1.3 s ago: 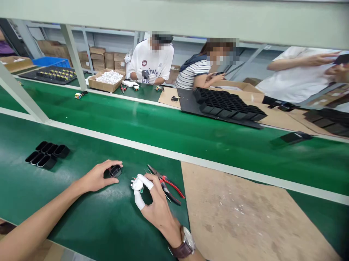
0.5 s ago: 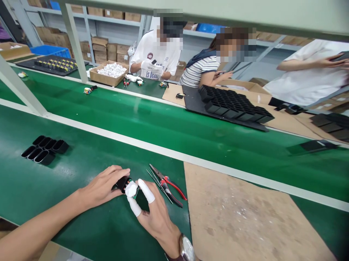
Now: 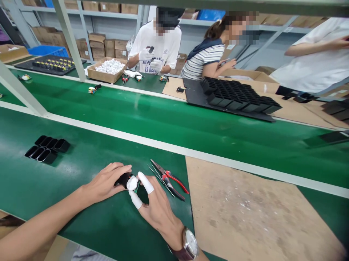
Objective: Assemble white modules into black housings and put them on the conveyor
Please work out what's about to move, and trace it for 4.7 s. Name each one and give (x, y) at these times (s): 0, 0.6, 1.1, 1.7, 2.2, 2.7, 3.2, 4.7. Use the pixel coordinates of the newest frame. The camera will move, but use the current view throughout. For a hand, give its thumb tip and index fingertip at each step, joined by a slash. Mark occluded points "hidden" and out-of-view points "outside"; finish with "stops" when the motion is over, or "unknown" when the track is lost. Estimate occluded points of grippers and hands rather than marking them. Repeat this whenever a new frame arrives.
white module with circuit board: (133, 183) (131, 182) (125, 181) (125, 181) (126, 184) (127, 185) (127, 184) (129, 184)
metal tweezers: (162, 181) (162, 181) (162, 181) (162, 181) (162, 181) (162, 181) (162, 181) (152, 174)
right hand: (137, 190)/(139, 172) (135, 190)/(136, 174) (128, 192)/(126, 185) (135, 191)/(125, 182) (137, 194)/(125, 182) (136, 193)/(127, 179) (135, 192)/(127, 179) (148, 179)/(145, 170)

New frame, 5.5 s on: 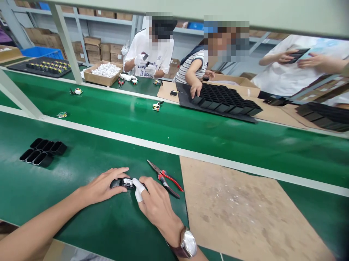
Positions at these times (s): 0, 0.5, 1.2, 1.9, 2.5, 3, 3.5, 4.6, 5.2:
black plastic housing: (118, 183) (119, 184) (121, 181) (116, 161) (131, 122) (177, 136) stops
white module with circuit board: (128, 183) (127, 183) (126, 180) (113, 157) (129, 120) (180, 133) stops
metal tweezers: (141, 185) (139, 187) (142, 178) (140, 176) (147, 171) (148, 170) (149, 168) (149, 174) (149, 174)
white module with circuit board: (62, 115) (62, 115) (62, 115) (62, 115) (62, 115) (62, 115) (62, 115) (62, 115) (116, 179)
left hand: (124, 188)/(129, 169) (125, 189)/(129, 167) (122, 187)/(126, 175) (112, 162)/(110, 162) (132, 118)/(129, 120) unknown
right hand: (144, 189)/(136, 189) (143, 191)/(137, 196) (152, 185)/(142, 180) (145, 180)/(140, 171) (151, 181)/(143, 173) (154, 180)/(146, 171) (154, 178)/(146, 172) (142, 185)/(136, 177) (127, 181)/(118, 168)

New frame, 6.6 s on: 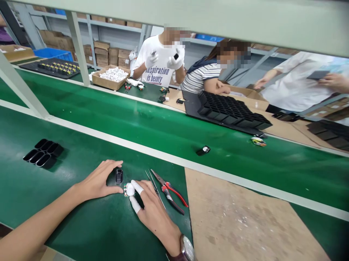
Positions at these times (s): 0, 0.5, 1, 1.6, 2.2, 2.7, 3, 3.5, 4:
metal tweezers: (155, 188) (155, 188) (155, 188) (155, 188) (155, 188) (155, 188) (151, 179) (144, 195) (144, 194)
white module with circuit board: (129, 190) (135, 188) (132, 191) (132, 191) (131, 190) (126, 187) (124, 186) (128, 190) (129, 190)
black plastic housing: (119, 176) (122, 180) (124, 184) (124, 186) (123, 190) (122, 190) (120, 186) (120, 189) (120, 190)
left hand: (121, 189)/(124, 163) (120, 185)/(126, 166) (122, 187)/(130, 172) (123, 189)/(131, 175) (126, 195)/(132, 178) (123, 195)/(129, 176) (122, 191)/(128, 174) (124, 196)/(131, 177) (126, 196)/(132, 177)
right hand: (135, 195)/(129, 179) (142, 194)/(137, 181) (139, 198)/(138, 184) (138, 197)/(137, 181) (136, 201)/(133, 196) (137, 195)/(137, 186) (156, 189)/(150, 181) (147, 201)/(141, 204) (146, 198)/(139, 200)

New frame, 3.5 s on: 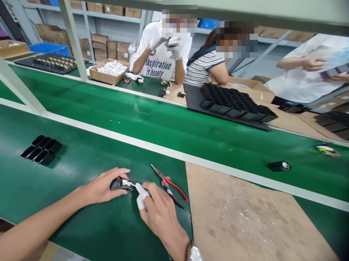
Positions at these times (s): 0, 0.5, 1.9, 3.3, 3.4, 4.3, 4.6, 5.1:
metal tweezers: (143, 189) (143, 188) (140, 188) (149, 181) stops
white module with circuit board: (127, 185) (127, 185) (126, 187) (129, 189) (129, 186) (118, 163) (137, 175) (130, 121)
black plastic housing: (119, 184) (118, 184) (117, 186) (126, 189) (127, 189) (124, 166) (141, 180) (131, 123)
left hand: (124, 191)/(130, 172) (125, 191)/(131, 172) (125, 192)/(133, 173) (124, 192)/(125, 196) (125, 189)/(126, 189) (116, 161)/(114, 162) (124, 175)/(124, 174) (128, 123)/(124, 120)
right hand: (146, 195)/(140, 199) (145, 192)/(138, 195) (144, 193)/(139, 199) (133, 196)/(129, 184) (132, 197)/(133, 177) (119, 203)/(122, 201) (117, 207)/(124, 206) (119, 207)/(126, 206)

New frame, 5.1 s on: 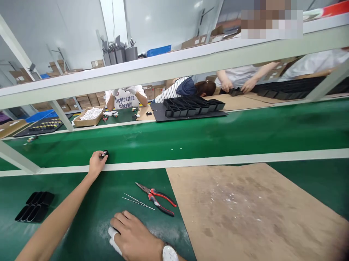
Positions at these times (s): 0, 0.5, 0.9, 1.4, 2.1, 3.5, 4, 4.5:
black plastic housing: (37, 214) (37, 214) (37, 214) (48, 222) (61, 203) (108, 196) stops
pair of black plastic housings: (24, 214) (24, 214) (24, 214) (39, 220) (51, 201) stops
left hand: (108, 154)/(104, 154) (93, 185)/(93, 188) (35, 219)/(24, 209) (51, 221)/(36, 207) (64, 204)/(57, 199) (98, 191)/(100, 196) (96, 186)/(97, 188) (95, 183)/(97, 185)
right hand: (111, 242)/(119, 238) (119, 235)/(117, 238) (120, 233)/(109, 236) (120, 230)/(109, 235) (127, 235)/(115, 238) unknown

